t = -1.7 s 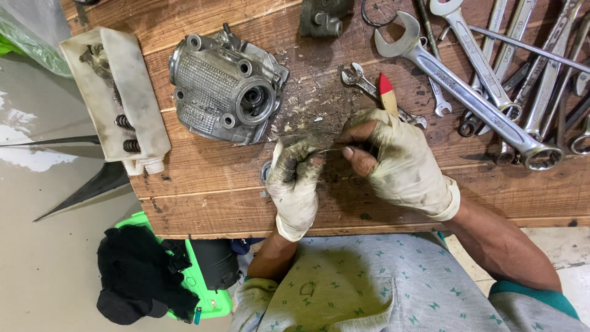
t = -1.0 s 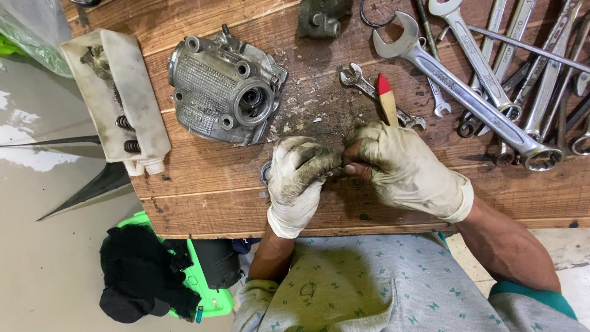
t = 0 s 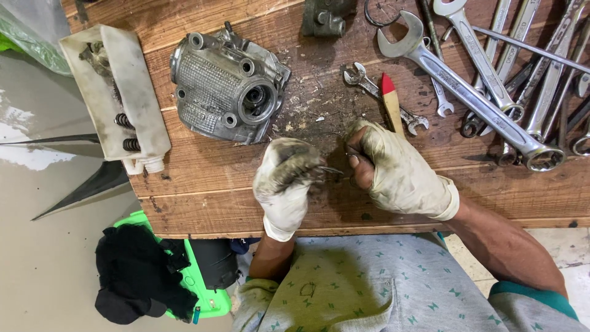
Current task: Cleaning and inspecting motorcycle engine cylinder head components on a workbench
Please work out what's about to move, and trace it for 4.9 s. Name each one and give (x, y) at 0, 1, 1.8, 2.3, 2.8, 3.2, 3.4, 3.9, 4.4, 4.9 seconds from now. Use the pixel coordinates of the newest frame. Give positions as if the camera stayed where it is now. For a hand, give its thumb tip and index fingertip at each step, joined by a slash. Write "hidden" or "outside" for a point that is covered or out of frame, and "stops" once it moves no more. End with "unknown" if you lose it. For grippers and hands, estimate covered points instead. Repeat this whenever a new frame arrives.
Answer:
thin dark ring: (330, 172) (331, 141) (315, 136) (321, 142) (323, 142) (327, 145) (331, 144) (335, 147) (333, 147) (337, 151)
left hand: (326, 164)/(321, 161) (311, 148)/(297, 135) (329, 154)/(323, 150) (336, 157)/(330, 155) (342, 158)/(334, 156) (343, 160)/(338, 156) (345, 163)/(343, 159) (338, 167)/(338, 162) stops
right hand: (353, 159)/(350, 151) (341, 165)/(341, 154) (342, 157)/(345, 135) (345, 149)/(343, 142) (350, 148)/(349, 142) (355, 153)/(350, 143) (360, 155)/(355, 150) (378, 144)/(376, 140) (350, 154)/(347, 143) (350, 159)/(348, 147)

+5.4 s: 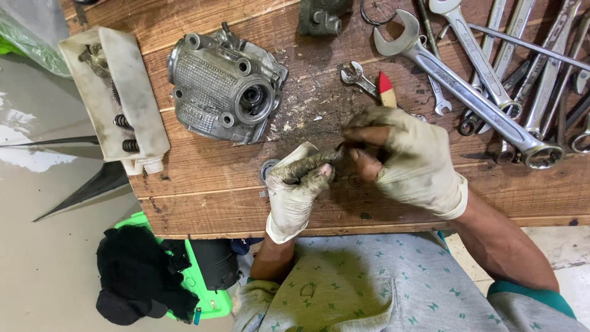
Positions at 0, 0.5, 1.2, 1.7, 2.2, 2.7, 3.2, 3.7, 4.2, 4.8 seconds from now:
thin dark ring: (337, 151) (334, 145) (334, 167) (325, 158) (336, 149) (335, 145) (334, 142) (350, 141) (344, 143) (352, 144)
left hand: (334, 165)/(331, 156) (337, 160)/(329, 153) (322, 170)/(325, 164) (303, 162)/(305, 151) (304, 156)/(296, 145) (324, 158)/(315, 146) (317, 148)/(306, 140) (323, 156)/(322, 149) (320, 163)/(320, 155) (220, 175)/(221, 159)
right hand: (352, 153)/(345, 143) (352, 160)/(343, 146) (367, 137)/(371, 124) (361, 136)/(354, 114) (352, 136)/(356, 119) (356, 127)/(358, 112) (347, 148)/(351, 136) (350, 147)/(349, 143) (351, 139)/(358, 133) (362, 131)/(364, 146)

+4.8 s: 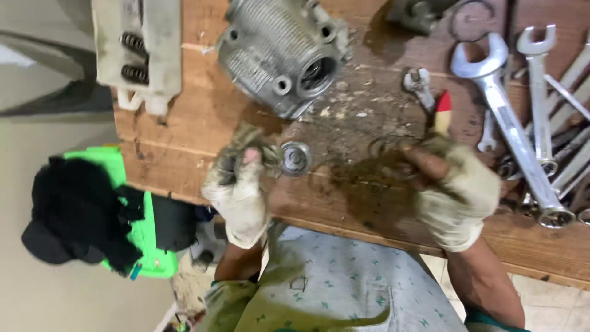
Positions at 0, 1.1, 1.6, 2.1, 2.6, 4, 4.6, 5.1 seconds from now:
thin dark ring: (391, 157) (332, 169) (346, 165) (331, 155) (326, 152) hidden hidden hidden
round grooved metal cap: (294, 158) (283, 159) (308, 161) (330, 158) (327, 154) (342, 179) (345, 186) (349, 195)
left hand: (255, 150)/(255, 132) (294, 171)/(263, 143) (314, 183)/(294, 144) (314, 161)/(309, 135) (317, 159)/(313, 133) (331, 173)/(331, 156) (331, 180)/(335, 171) (338, 186)/(345, 179)
right hand: (406, 148)/(403, 163) (346, 165)/(347, 147) (357, 188)/(364, 171) (355, 182)/(347, 170) (344, 174)/(342, 161) (362, 170)/(364, 165) (363, 171)/(353, 169) (360, 187)/(356, 184)

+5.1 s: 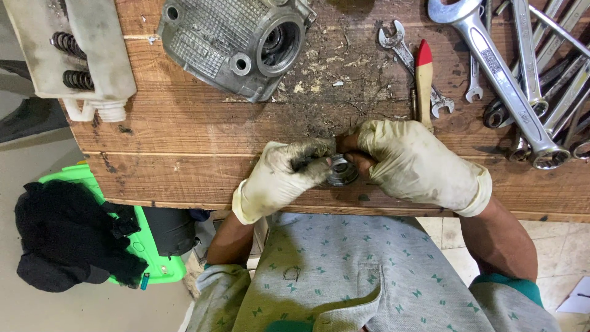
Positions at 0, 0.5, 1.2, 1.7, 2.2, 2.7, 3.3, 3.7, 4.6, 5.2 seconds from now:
thin dark ring: hidden hidden (328, 136) (330, 132) (331, 121) (331, 122) (327, 124) (326, 123) hidden hidden
round grooved metal cap: (341, 170) (333, 152) (328, 136) (330, 132) (331, 122) (331, 123) (326, 125) (325, 125) (331, 136) (334, 144)
left hand: (327, 162)/(334, 153) (314, 148)/(315, 135) (314, 144)/(300, 119) (316, 143)/(301, 122) (326, 143)/(305, 113) (322, 140)/(305, 114) (313, 138)/(297, 116) (315, 138)/(297, 116) (321, 147)/(309, 123) (317, 150)/(313, 132)
right hand: (351, 160)/(347, 157) (351, 137)/(343, 133) (352, 140)/(344, 117) (357, 133)/(348, 109) (355, 133)/(349, 100) (352, 132)/(348, 102) (348, 133)/(348, 106) (347, 136)/(346, 111) (360, 132)/(354, 120) (363, 135)/(355, 126)

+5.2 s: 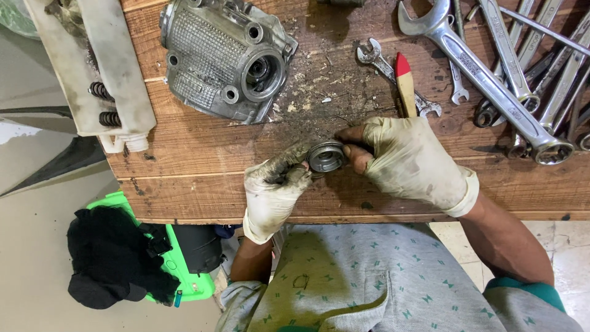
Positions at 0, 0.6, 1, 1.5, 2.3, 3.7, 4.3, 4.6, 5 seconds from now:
round grooved metal cap: (326, 157) (329, 160) (332, 165) (336, 170) (336, 164) (330, 156) stops
left hand: (313, 164)/(307, 148) (313, 164)/(315, 150) (318, 166)/(319, 155) (334, 172)/(335, 168) (328, 166)/(328, 151) (320, 155)/(311, 142) (331, 155)/(327, 142) (329, 150)/(321, 140) (340, 163)/(335, 137)
right hand: (350, 146)/(342, 139) (347, 152)/(342, 152) (347, 161)/(347, 160) (348, 168)/(348, 167) (350, 157)/(343, 158) (350, 150)/(348, 141) (350, 154)/(350, 148) (354, 153)/(349, 150) (362, 153)/(349, 152)

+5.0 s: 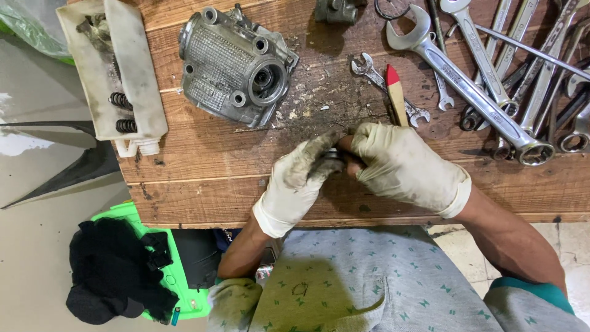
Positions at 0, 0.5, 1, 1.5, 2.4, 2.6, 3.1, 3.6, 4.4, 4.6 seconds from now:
round grooved metal cap: (333, 159) (333, 157) (335, 156) (335, 155) (337, 153) (341, 151) (334, 154) (337, 151) stops
left hand: (339, 163)/(333, 139) (324, 154)/(320, 144) (334, 158)/(335, 141) (326, 154)/(322, 137) (331, 154)/(324, 139) (335, 157)/(329, 133) (327, 152)/(324, 136) (332, 148)/(325, 123) (332, 147)/(325, 132) (331, 149)/(324, 131)
right hand: (359, 153)/(347, 152) (350, 154)/(351, 150) (348, 153)/(345, 146) (358, 154)/(350, 137) (354, 149)/(353, 137) (354, 147)/(349, 138) (350, 151)/(345, 138) (351, 146)/(344, 135) (355, 147)/(350, 136) (362, 146)/(357, 136)

